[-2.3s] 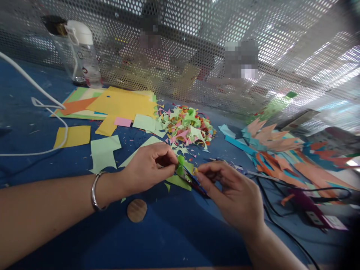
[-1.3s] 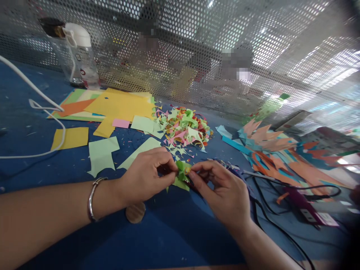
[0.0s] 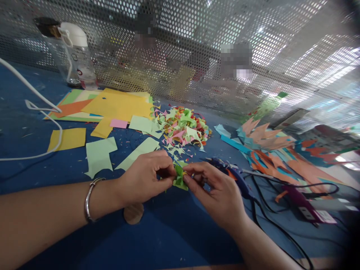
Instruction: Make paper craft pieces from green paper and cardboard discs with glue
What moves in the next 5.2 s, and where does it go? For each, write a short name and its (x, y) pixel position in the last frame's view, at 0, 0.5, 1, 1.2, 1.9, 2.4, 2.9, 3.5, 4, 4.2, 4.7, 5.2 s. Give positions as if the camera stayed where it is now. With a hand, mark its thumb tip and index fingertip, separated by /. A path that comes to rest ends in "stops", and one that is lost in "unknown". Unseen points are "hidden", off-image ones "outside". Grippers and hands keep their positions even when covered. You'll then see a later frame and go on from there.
small green paper flower: (179, 175) (180, 176) (180, 176) (181, 176) (181, 175) (181, 171) (180, 166) (191, 157) (201, 126) (200, 127) hidden hidden
left hand: (169, 176)/(171, 180) (168, 176)/(172, 180) (170, 176)/(172, 181) (170, 176)/(172, 181) (171, 175)/(173, 180) (170, 173)/(172, 174) (171, 169)/(172, 171) (177, 170)/(165, 176) (175, 170)/(164, 176) (174, 167)/(163, 174) (165, 155)/(167, 157) (166, 174)/(166, 170)
right hand: (188, 177)/(184, 173) (191, 176)/(187, 177) (190, 176)/(187, 176) (190, 176)/(186, 176) (190, 177)/(186, 176) (189, 178)/(188, 168) (186, 176)/(187, 175) (199, 162)/(199, 166) (206, 129)/(207, 132) (205, 130)/(206, 132) (194, 156)/(197, 161) (189, 179)/(192, 181)

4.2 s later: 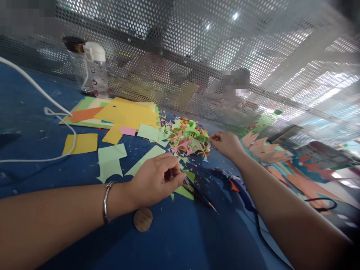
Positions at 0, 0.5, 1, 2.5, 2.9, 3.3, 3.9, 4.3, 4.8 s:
dark red thread snips: (197, 193) (197, 193) (196, 193) (213, 204) (213, 208) (209, 223) (206, 219) (204, 215) (198, 201)
green paper with round cutout: (185, 190) (185, 190) (185, 190) (181, 206) (177, 217) stops
thin blue paintbrush: (202, 195) (202, 195) hidden (206, 186) (222, 216) stops
left hand: (184, 175)/(174, 181) (174, 163)/(176, 165) (174, 181)/(173, 178) (172, 210)/(171, 209) (185, 194)/(192, 182) (188, 190)/(187, 192) (180, 154)/(179, 154) (180, 156)/(179, 154) (174, 151)/(173, 151)
right hand: (209, 140)/(210, 143) (200, 166)/(203, 170) (195, 187)/(198, 190) (210, 195)/(216, 201) (212, 199)/(216, 205) (201, 202)/(203, 207) (200, 195)/(198, 197) (197, 194)/(196, 197) (201, 183)/(201, 187)

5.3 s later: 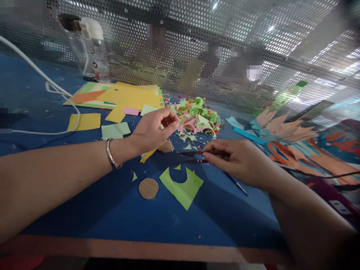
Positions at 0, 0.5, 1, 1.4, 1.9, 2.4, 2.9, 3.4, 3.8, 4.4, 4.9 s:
dark red thread snips: (201, 157) (199, 154) (196, 150) (201, 152) (207, 135) (190, 132) (194, 136) (192, 146) (189, 149) (191, 150) (198, 158)
pale green paper strip: (151, 136) (151, 136) (151, 136) (151, 136) (151, 136) (151, 136) (149, 144) (151, 144) (153, 140) (152, 136) (192, 142)
brown cardboard disc: (165, 146) (165, 146) (165, 146) (165, 146) (165, 146) (165, 146) (165, 146) (167, 150) (170, 154) stops
left hand: (177, 124)/(177, 126) (177, 127)/(178, 126) (178, 128)/(179, 126) (178, 128)/(179, 125) (175, 120)/(177, 118) (168, 116)/(170, 114) (159, 139)/(151, 133) (160, 144)/(152, 134) (160, 146)/(151, 136) (152, 139)/(145, 136) (200, 144)/(191, 150)
right hand: (205, 154)/(204, 159) (196, 155)/(197, 155) (186, 148)/(188, 150) (194, 149)/(194, 153) (202, 129)/(203, 132) (185, 126)/(186, 126) (192, 139)/(187, 133) (196, 155)/(185, 141) (194, 158)/(187, 148) (195, 157)/(190, 150) (195, 137)/(194, 137)

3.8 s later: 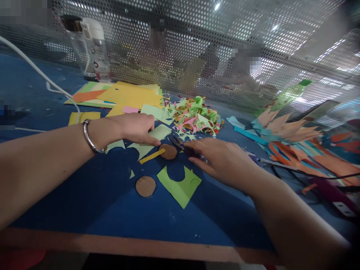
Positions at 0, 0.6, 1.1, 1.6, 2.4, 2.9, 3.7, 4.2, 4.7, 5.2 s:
dark red thread snips: (188, 149) (190, 149) (195, 156) (195, 156) (195, 156) (195, 156) (195, 156) (195, 156) (195, 156) (193, 149)
pale green paper strip: (151, 139) (150, 134) (187, 139) (187, 141) (175, 116) (181, 116) (184, 121) (185, 122) (185, 122) (173, 108)
brown cardboard disc: (146, 186) (146, 186) (146, 186) (146, 186) (146, 186) (143, 184) (180, 141) (181, 144) (180, 143) (174, 130)
left hand: (159, 144)/(150, 135) (151, 138)/(144, 135) (197, 142)/(188, 149) (203, 151)/(197, 154) (176, 121)/(181, 127) (180, 122)/(184, 130) (186, 132)/(186, 142) (186, 149)/(189, 145) (184, 145)/(188, 137) (178, 130)/(179, 124)
right hand: (193, 157)/(186, 147) (194, 156)/(188, 149) (193, 135)/(192, 135) (194, 134)/(201, 140) (159, 191)/(161, 177) (145, 201)/(148, 186) (189, 138)/(188, 147) (190, 138)/(194, 145) (190, 139)/(195, 147) (192, 155)/(194, 155)

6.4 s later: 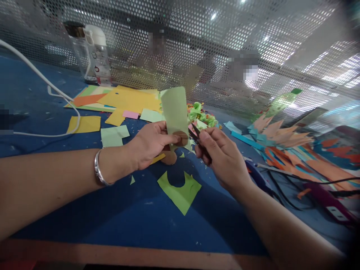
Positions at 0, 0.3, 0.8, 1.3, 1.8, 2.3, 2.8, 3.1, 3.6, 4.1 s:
pale green paper strip: (175, 116) (176, 115) (181, 115) (186, 115) (193, 114) (193, 125) (191, 122) (189, 113) (190, 111) (213, 121)
brown cardboard disc: (180, 139) (181, 138) (184, 140) (183, 141) (182, 141) (183, 149) (181, 141) (177, 136) (179, 135) (185, 143)
left hand: (185, 140)/(185, 133) (186, 138)/(184, 130) (188, 141)/(178, 128) (187, 141)/(177, 127) (187, 141)/(177, 123) (197, 149)/(182, 131) (189, 140)/(181, 141) (184, 133)/(179, 134) (188, 133)/(181, 132) (201, 144)/(187, 146)
right hand: (200, 133)/(200, 144) (196, 136)/(194, 144) (196, 139)/(194, 144) (196, 141)/(195, 147) (197, 143)/(195, 148) (189, 148)/(194, 151) (196, 142)/(196, 147) (196, 140)/(190, 155) (197, 139)/(193, 155) (197, 140)/(196, 158)

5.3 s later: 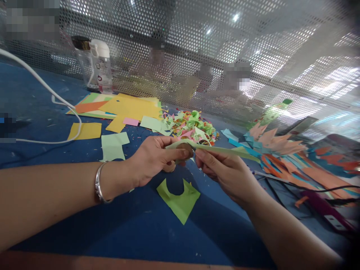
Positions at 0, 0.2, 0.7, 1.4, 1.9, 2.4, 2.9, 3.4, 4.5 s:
pale green paper strip: (217, 150) (218, 149) (217, 148) (215, 141) (217, 139) (220, 132) (221, 132) (221, 132) (193, 158)
left hand: (197, 153)/(188, 155) (199, 157)/(187, 155) (198, 156)/(187, 154) (196, 154)/(184, 151) (195, 152)/(176, 156) (193, 151)/(183, 155) (191, 152)/(184, 155) (191, 155)/(182, 157) (191, 159)/(182, 157)

